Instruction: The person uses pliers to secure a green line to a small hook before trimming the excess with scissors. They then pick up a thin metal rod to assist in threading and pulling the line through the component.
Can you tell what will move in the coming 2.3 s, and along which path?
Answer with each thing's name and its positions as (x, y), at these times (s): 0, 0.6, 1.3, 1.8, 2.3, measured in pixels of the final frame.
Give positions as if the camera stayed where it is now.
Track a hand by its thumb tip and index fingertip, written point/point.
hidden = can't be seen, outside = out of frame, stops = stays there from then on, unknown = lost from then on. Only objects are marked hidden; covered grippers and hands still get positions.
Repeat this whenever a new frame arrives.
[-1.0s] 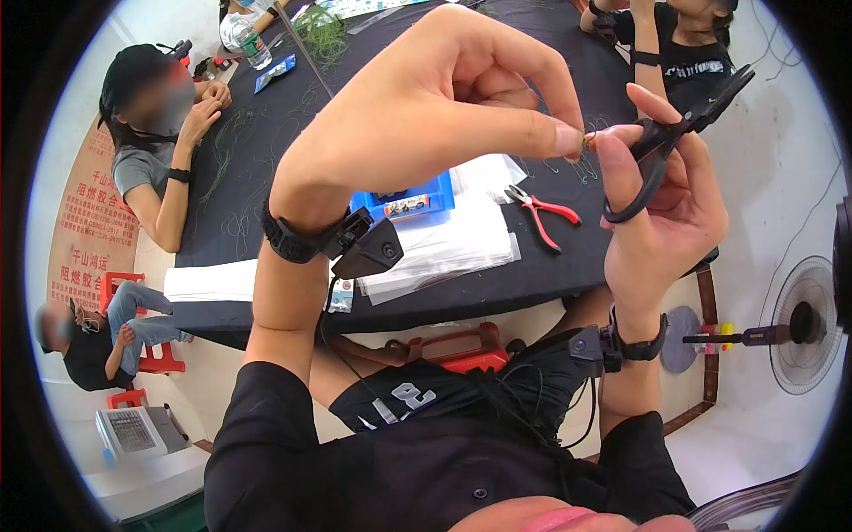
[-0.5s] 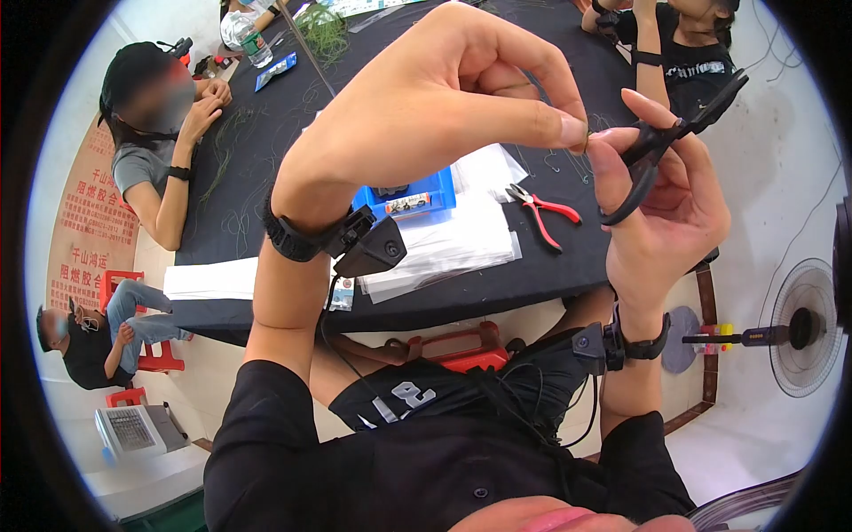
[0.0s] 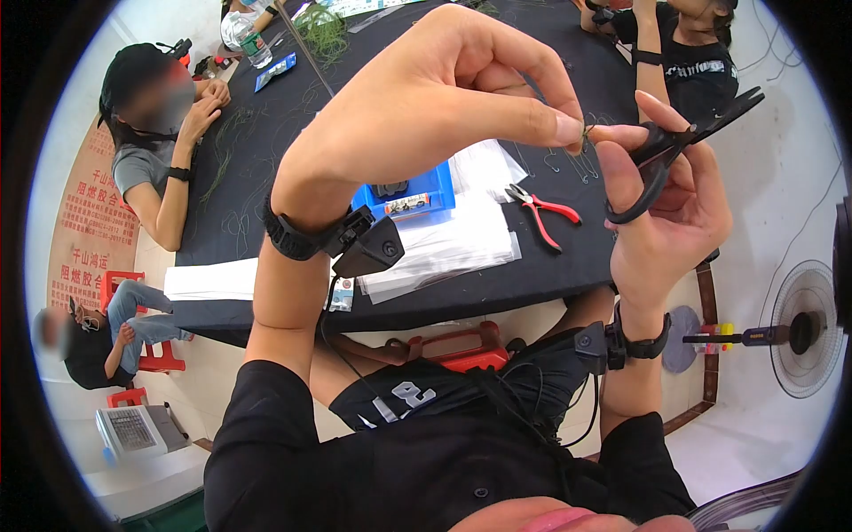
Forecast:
black scissors: (676, 142) (671, 142) (666, 151) (674, 154) (664, 158)
small hook with green line: (586, 133) (587, 146) stops
left hand: (568, 132)/(560, 126) (572, 144)/(563, 142) (566, 137)/(562, 133) (566, 155)/(562, 152) (577, 143)/(572, 143)
right hand: (598, 144)/(639, 92) (590, 149)/(633, 96) (583, 157)/(627, 103) (595, 156)/(636, 106) (584, 165)/(623, 106)

